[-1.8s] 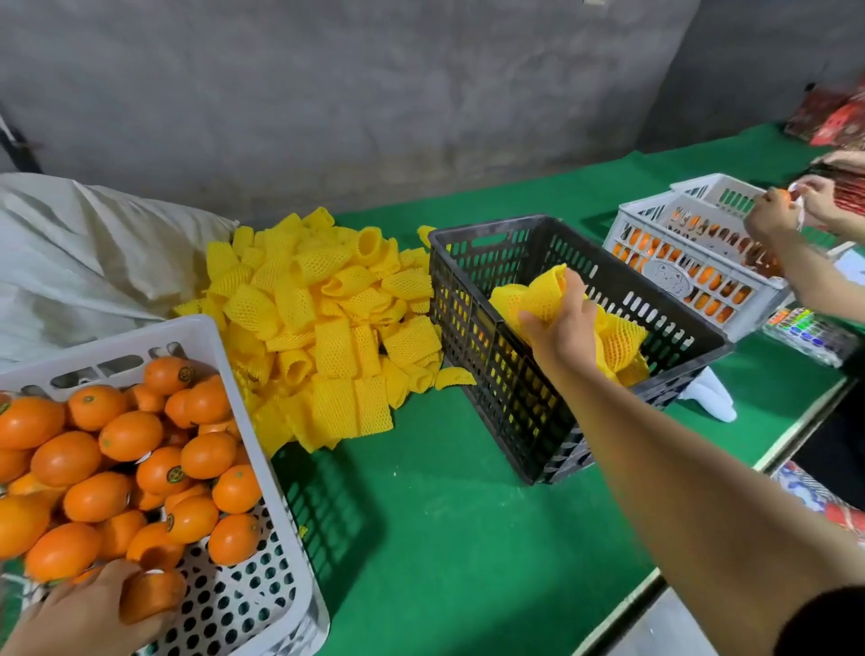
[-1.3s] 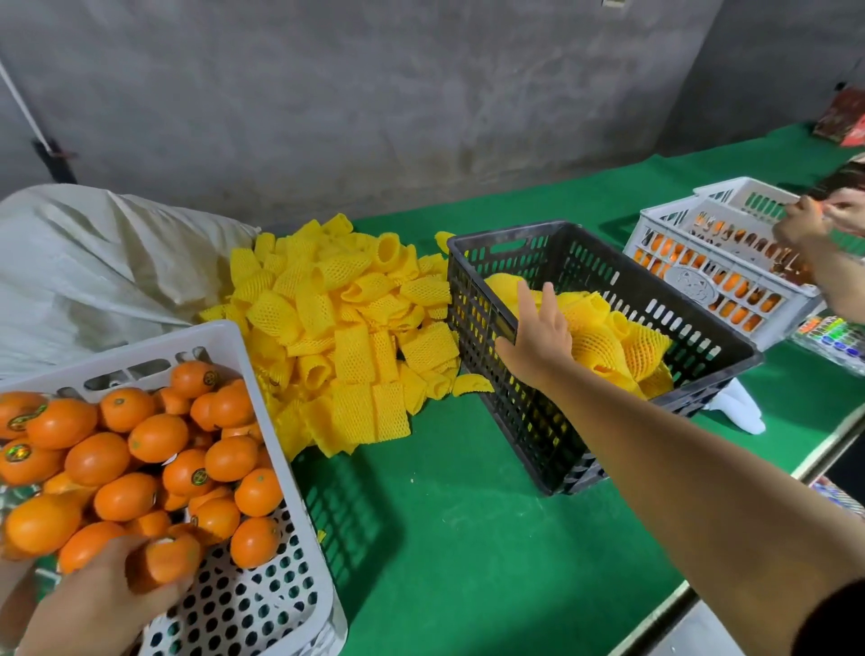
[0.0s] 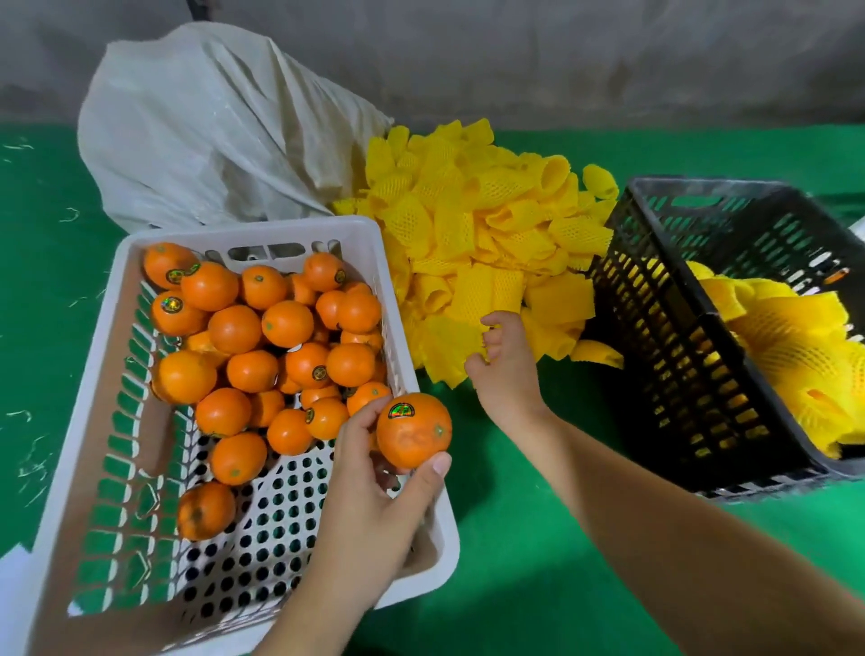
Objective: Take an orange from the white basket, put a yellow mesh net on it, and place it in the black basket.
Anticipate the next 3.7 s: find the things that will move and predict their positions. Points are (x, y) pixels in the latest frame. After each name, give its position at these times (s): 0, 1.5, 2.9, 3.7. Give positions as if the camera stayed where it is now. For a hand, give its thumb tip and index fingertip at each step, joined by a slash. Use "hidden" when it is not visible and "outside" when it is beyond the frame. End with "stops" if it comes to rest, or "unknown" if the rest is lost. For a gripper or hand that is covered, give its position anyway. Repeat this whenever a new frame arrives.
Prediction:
orange: (414, 430) (344, 492) (369, 483) (388, 483)
yellow mesh net: (484, 341) (368, 481) (373, 459) (377, 456)
left hand: (443, 464)/(395, 396) (384, 501)/(337, 414) (348, 498)/(354, 430) (322, 471)/(359, 420)
right hand: (472, 356)/(478, 326) (394, 502)/(381, 483) (350, 533)/(380, 411) (381, 530)/(396, 422)

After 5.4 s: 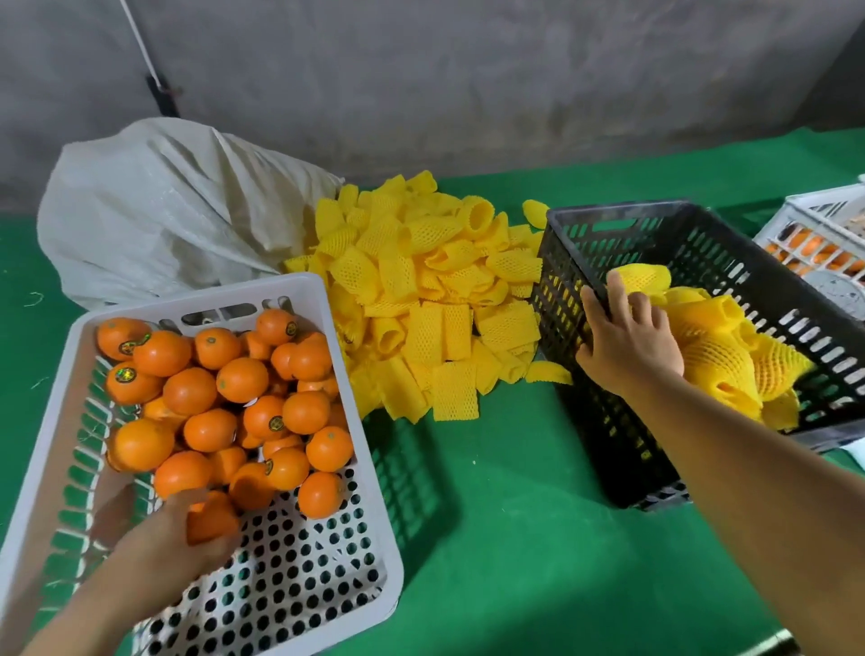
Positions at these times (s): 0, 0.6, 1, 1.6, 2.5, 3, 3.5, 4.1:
orange: (210, 519) (343, 470) (341, 466) (275, 477) (274, 510) (262, 507) (287, 496) (292, 506)
yellow mesh net: (454, 391) (454, 391) (437, 380) (300, 442) (295, 470) (278, 493) (285, 475) (263, 504)
left hand: (248, 546)/(220, 489) (316, 457)/(334, 433) (306, 454)/(334, 430) (263, 459)/(303, 458) (293, 529)/(264, 484) (292, 502)/(243, 481) (239, 518)/(255, 473) (236, 550)/(218, 518)
right hand: (578, 345)/(591, 286) (446, 440)/(442, 427) (443, 405)/(444, 404) (325, 458)/(311, 475) (322, 466)/(321, 474) (289, 527)/(294, 517) (255, 560)/(300, 465) (270, 532)/(299, 444)

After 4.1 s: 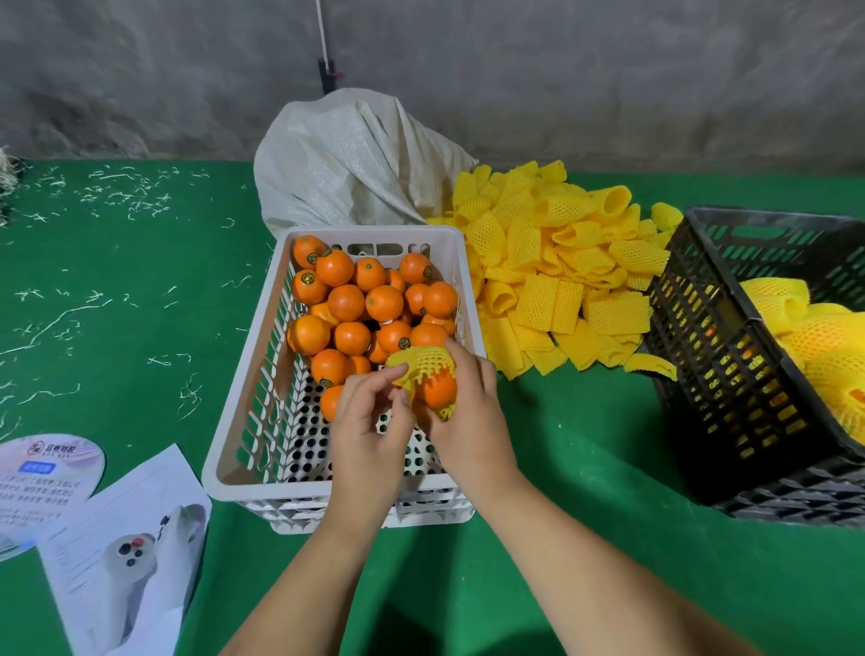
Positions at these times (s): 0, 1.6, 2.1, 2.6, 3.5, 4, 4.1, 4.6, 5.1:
orange: (432, 384) (500, 345) (788, 242) hidden hidden hidden hidden hidden hidden
yellow mesh net: (422, 368) (493, 344) (781, 245) (776, 280) (782, 288) stops
orange: (405, 381) (405, 381) (405, 381) (402, 377) (489, 372) (490, 386) (477, 386) (477, 413) (457, 385)
yellow mesh net: hidden hidden hidden hidden (551, 324) (511, 332) (503, 335) (470, 353) (477, 346)
left hand: (400, 393)/(398, 363) (445, 370)/(432, 366) unknown
right hand: (410, 401)/(446, 339) (491, 355)/(521, 320) (785, 254)/(845, 258) (720, 282)/(757, 262) (558, 340)/(557, 313) (500, 344)/(515, 310) (497, 343)/(502, 324) (456, 369)/(476, 379) (477, 375)/(490, 375)

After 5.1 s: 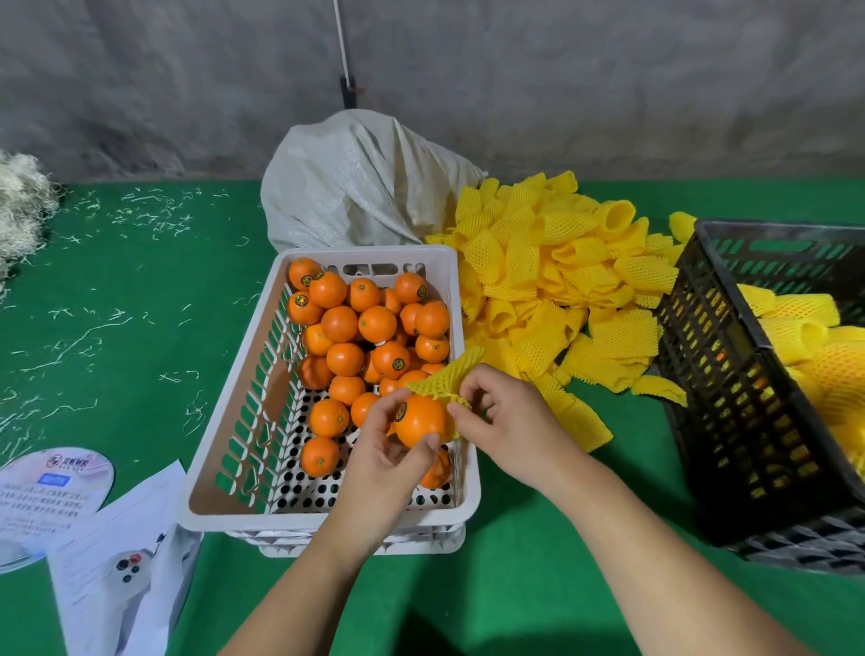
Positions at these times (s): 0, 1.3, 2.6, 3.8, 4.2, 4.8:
orange: (422, 421) (408, 434) (426, 414) (543, 368) (836, 292) hidden
yellow mesh net: (449, 377) (405, 410) (421, 398) (536, 360) (847, 279) (799, 296)
orange: (435, 468) (435, 468) (435, 468) (435, 468) (431, 446) (424, 415)
left hand: (437, 430)/(411, 385) (413, 406)/(425, 391) (394, 417)/(397, 373) (437, 410)/(425, 407) unknown
right hand: (448, 407)/(462, 408) (398, 468)/(422, 393) (427, 435)/(455, 374) (494, 380)/(551, 326) (781, 302)/outside (707, 356)/(753, 296)

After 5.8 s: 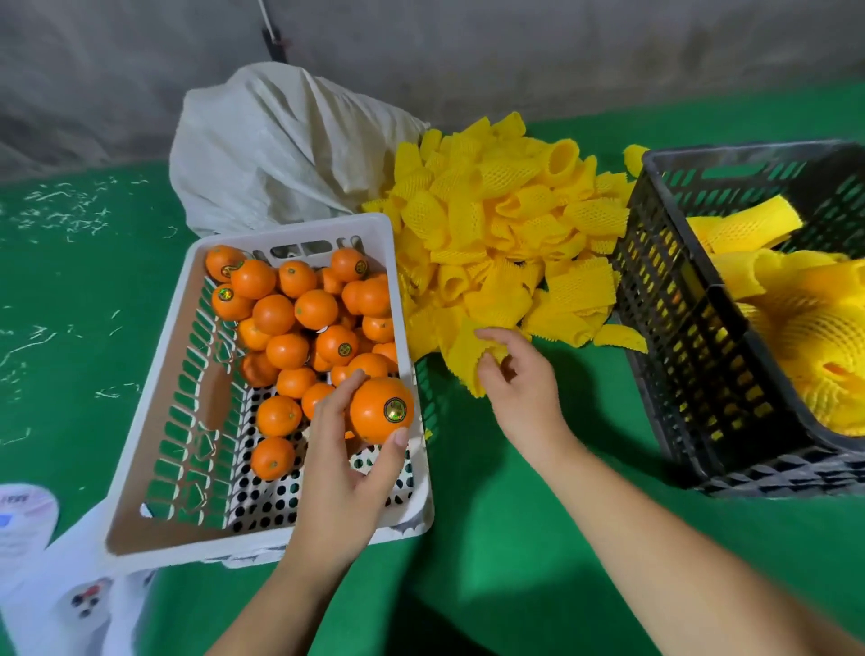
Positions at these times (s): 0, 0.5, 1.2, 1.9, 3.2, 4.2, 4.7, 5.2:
orange: (381, 410) (385, 451) (352, 427) (339, 410) (360, 412) (426, 357) (760, 208) hidden
yellow mesh net: (473, 356) (392, 361) (378, 369) (370, 363) (358, 396) (423, 354) (763, 206) hidden
yellow mesh net: (522, 387) (503, 395) stops
left hand: (401, 429)/(359, 370) (383, 463)/(387, 427) (365, 423)/(347, 387) (350, 410)/(333, 381) (355, 446)/(354, 417) (433, 497)/(384, 398) unknown
right hand: (481, 358)/(477, 331) (374, 392)/(401, 399) (380, 400)/(389, 405) (364, 405)/(367, 402) (351, 449)/(378, 366) (407, 394)/(438, 320) (722, 216)/(716, 223) (524, 400)/(517, 364)

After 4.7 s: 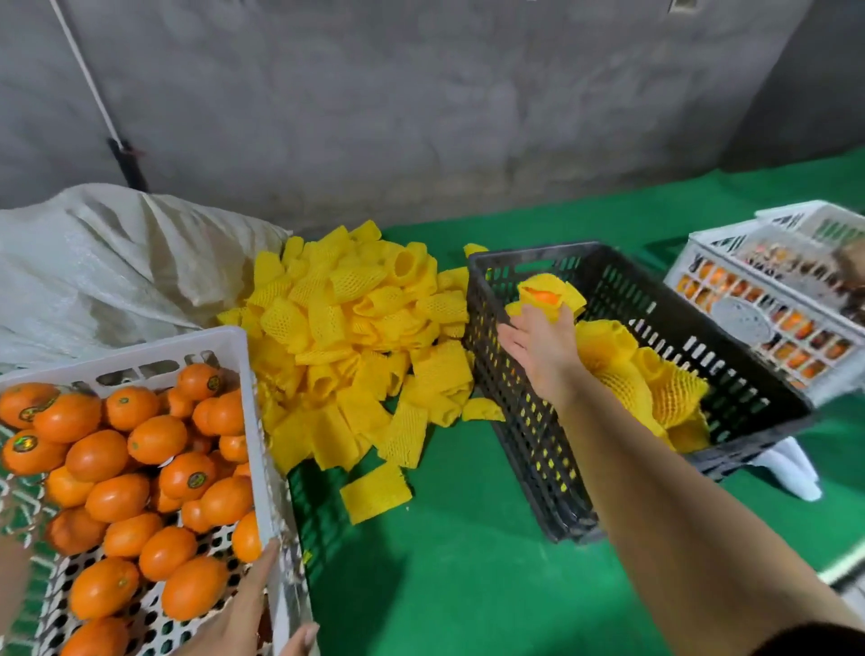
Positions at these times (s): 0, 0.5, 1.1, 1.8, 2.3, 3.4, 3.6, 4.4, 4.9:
orange: (195, 587) hidden hidden (181, 560) (148, 572) (133, 589) (121, 597) (171, 590) (142, 587)
yellow mesh net: (376, 492) (376, 492) (331, 504) (271, 487) (229, 481) (144, 552) (116, 574) (123, 584) (102, 599)
right hand: (520, 307)/(522, 311) (401, 493)/(391, 456) (353, 507)/(353, 497) (264, 500)/(294, 462) (238, 488)/(238, 495) (175, 581)/(179, 567) (168, 606)/(171, 589) (219, 538)/(202, 511) (146, 633)/(159, 539)

